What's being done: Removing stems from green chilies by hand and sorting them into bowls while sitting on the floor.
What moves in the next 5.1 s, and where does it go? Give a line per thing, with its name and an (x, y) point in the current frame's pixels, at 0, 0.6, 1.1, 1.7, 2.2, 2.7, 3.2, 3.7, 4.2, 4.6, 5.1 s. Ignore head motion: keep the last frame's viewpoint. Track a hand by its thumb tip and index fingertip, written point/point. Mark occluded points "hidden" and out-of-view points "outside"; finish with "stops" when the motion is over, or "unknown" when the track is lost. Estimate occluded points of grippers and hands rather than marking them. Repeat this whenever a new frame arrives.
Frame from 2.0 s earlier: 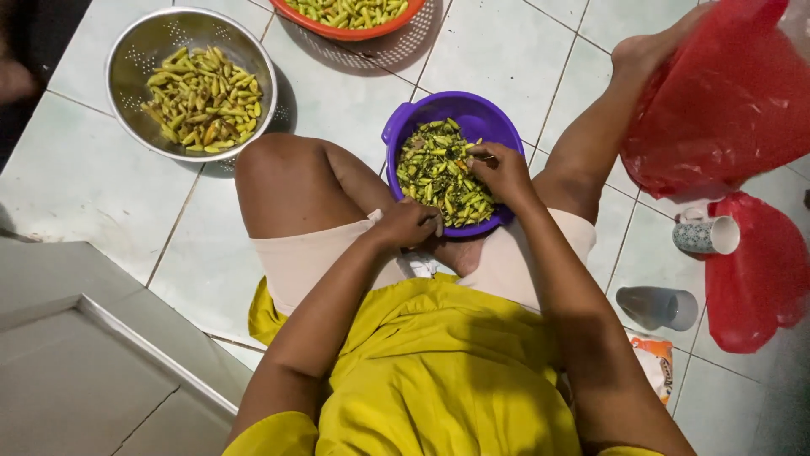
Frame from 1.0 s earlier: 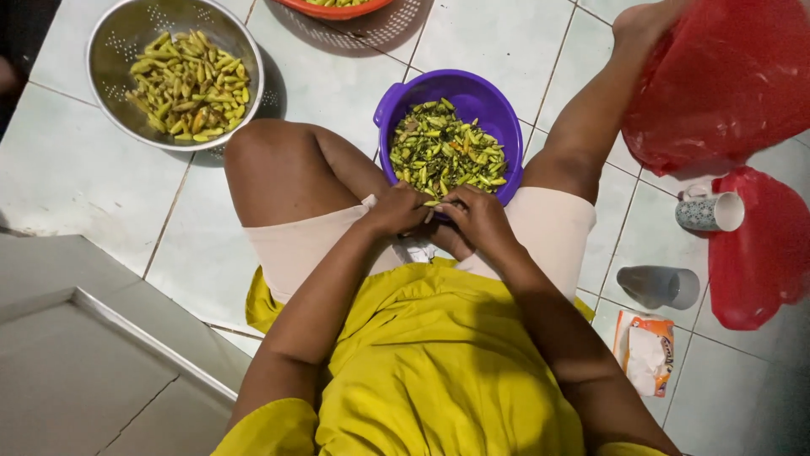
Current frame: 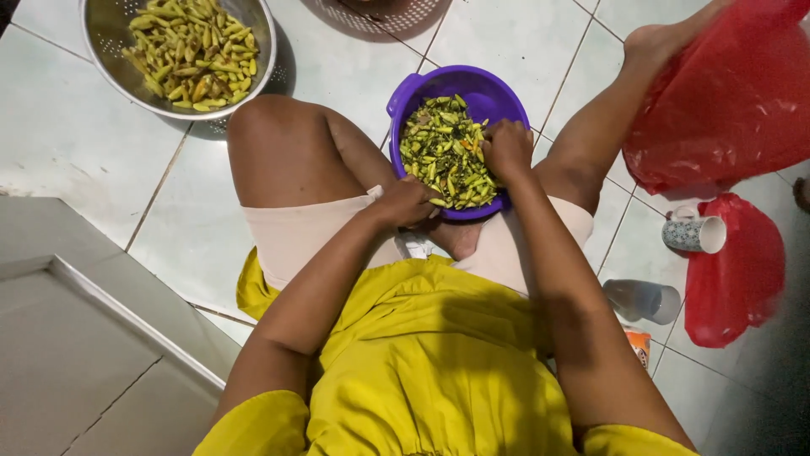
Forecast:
right hand: (482, 144)/(487, 140) (445, 209)/(441, 200) (443, 210)/(440, 196) (448, 214)/(449, 207) (439, 213)/(441, 194) (495, 3)/(505, 2) (491, 147)/(485, 137) (482, 155)/(479, 137) (448, 199)/(450, 185) (451, 201)/(449, 193) (486, 159)/(488, 142)

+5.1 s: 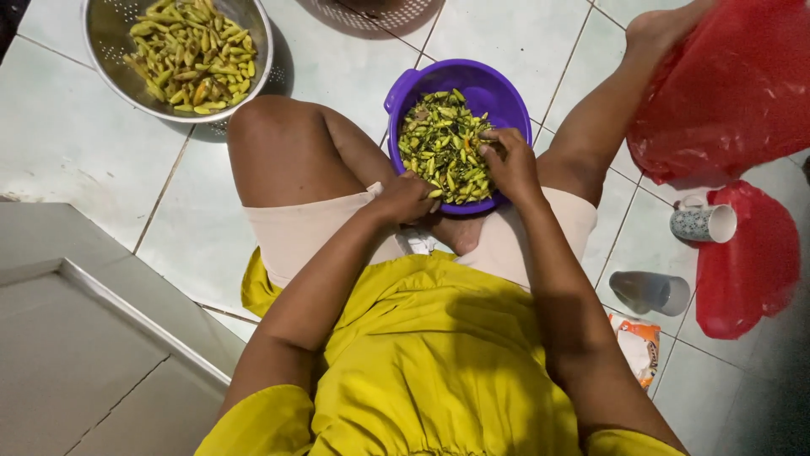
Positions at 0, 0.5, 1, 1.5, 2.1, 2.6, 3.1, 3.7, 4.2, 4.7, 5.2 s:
small orange chili: (467, 144) (467, 144) (467, 144) (465, 149) (446, 183) hidden hidden hidden hidden hidden hidden
bunch of green chilies: hidden hidden hidden hidden hidden hidden hidden hidden hidden (471, 146) (437, 192)
left hand: (433, 203)/(429, 212) (434, 202)/(431, 210) (433, 201)/(429, 210) (432, 201)/(429, 209) (432, 197)/(431, 200) (434, 199)/(437, 193) (432, 205)/(437, 201) (435, 204)/(431, 203) (434, 201)/(439, 202) (439, 202)/(444, 189) (435, 201)/(436, 196)
right hand: (480, 151)/(482, 134) (470, 150)/(473, 137) (476, 176)/(473, 163) (467, 153)/(469, 138) (454, 185)/(458, 173) (447, 190)/(451, 183) (452, 190)/(449, 188) (439, 200)/(441, 187) (450, 96)/(446, 90) (471, 151)/(475, 131) (443, 199)/(444, 188)

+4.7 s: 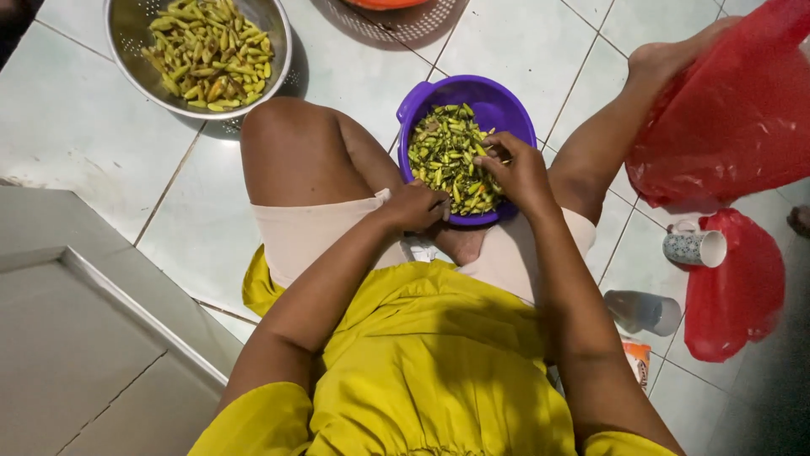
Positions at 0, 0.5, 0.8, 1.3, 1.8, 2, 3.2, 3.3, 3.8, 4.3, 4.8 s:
bunch of green chilies: (478, 160) (442, 203) (443, 209) (442, 204) (439, 206) (440, 207) (440, 206) (441, 204) (438, 209) (443, 202) (440, 199)
left hand: (443, 213)/(448, 201) (439, 212)/(439, 207) (440, 216)/(437, 217) (441, 216)/(435, 216) (437, 215)/(439, 216) (437, 215)/(440, 220) (433, 218)/(437, 221) (433, 218)/(438, 220) (433, 219)/(437, 220) (435, 217)/(442, 217) (433, 213)/(443, 208)
right hand: (478, 165)/(483, 146) (449, 210)/(450, 199) (456, 219)/(459, 214) (499, 172)/(492, 162) (489, 171)/(487, 147) (494, 180)/(495, 150) (452, 206)/(452, 200) (456, 201)/(453, 197) (461, 150)/(455, 137) (468, 190)/(473, 180) (457, 199)/(461, 193)

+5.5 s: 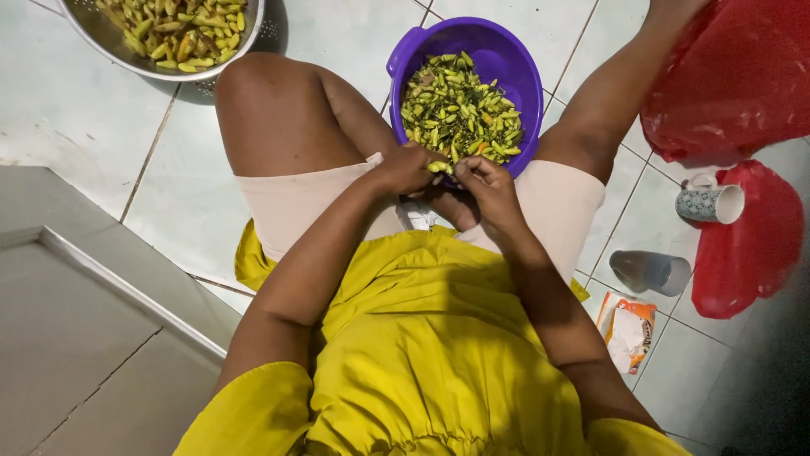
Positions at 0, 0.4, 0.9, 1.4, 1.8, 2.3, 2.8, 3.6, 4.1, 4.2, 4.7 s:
bunch of green chilies: (439, 167) (439, 166) (442, 174) (441, 170) (440, 164) (438, 164) (437, 170) (443, 163) (436, 18) outside hidden
right hand: (455, 167)/(455, 166) (471, 101)/(470, 87) (456, 112)/(458, 99) (497, 144)/(498, 122) (474, 159)/(477, 141) (452, 168)/(458, 159) (454, 171)/(456, 162) (437, 174)/(441, 154) (448, 108)/(448, 89) (458, 6)/outside (477, 118)/(483, 95)

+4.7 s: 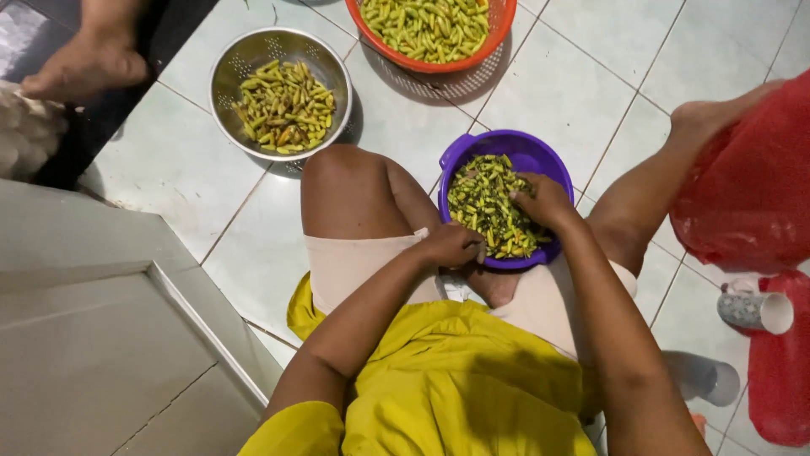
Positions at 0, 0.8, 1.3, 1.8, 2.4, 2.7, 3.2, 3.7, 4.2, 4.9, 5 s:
yellow-orange chili: hidden (520, 182) (502, 219) (478, 237) (473, 239) (474, 233) stops
green chili: hidden hidden hidden hidden hidden hidden hidden (553, 183) (521, 208) (485, 238) (487, 236)
left hand: (480, 252)/(486, 245) (481, 247)/(487, 240) (477, 246)/(485, 236) (475, 250)/(480, 243) (473, 248)/(472, 247) (475, 244)/(469, 251) (471, 241)/(460, 249) (473, 241)/(468, 245) (474, 243)/(474, 246) stops
right hand: (509, 199)/(515, 181) (537, 180)/(533, 171) (515, 216)/(513, 207) (491, 243)/(489, 235) (510, 213)/(515, 197) (527, 183)/(533, 164) (523, 182)/(524, 171) (560, 187)/(553, 177) (509, 225)/(504, 212) (484, 244)/(484, 234) (485, 243)/(483, 233)

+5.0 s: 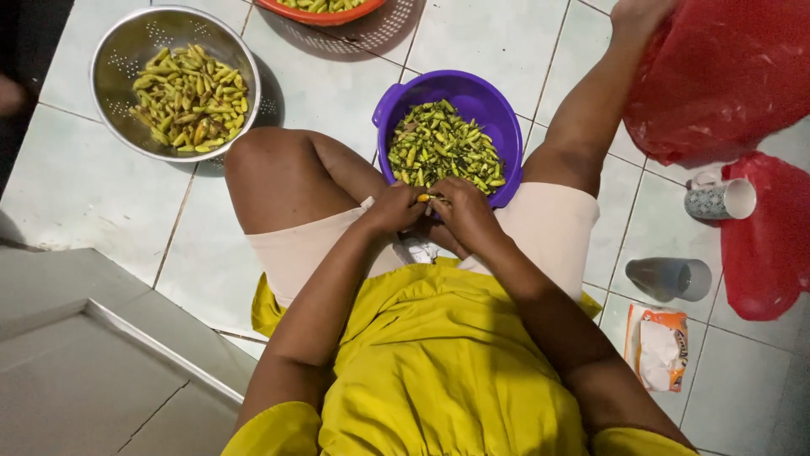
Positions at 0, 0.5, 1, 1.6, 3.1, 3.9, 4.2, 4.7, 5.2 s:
green chili: (439, 198) (458, 202) (460, 203) (469, 202) hidden hidden (434, 211) (434, 203) hidden
left hand: (427, 209)/(430, 205) (427, 211)/(430, 209) (427, 213)/(431, 212) (427, 213)/(433, 212) (425, 215)/(426, 213) (424, 221)/(424, 221) (426, 219)/(427, 218) (427, 215)/(427, 215) (420, 211)/(423, 223)
right hand: (436, 206)/(432, 196) (445, 210)/(446, 203) (450, 212)/(447, 209) (453, 207)/(450, 202) (427, 203)/(433, 197) (424, 213)/(426, 208) (443, 189)/(445, 168) (416, 211)/(420, 199) unknown

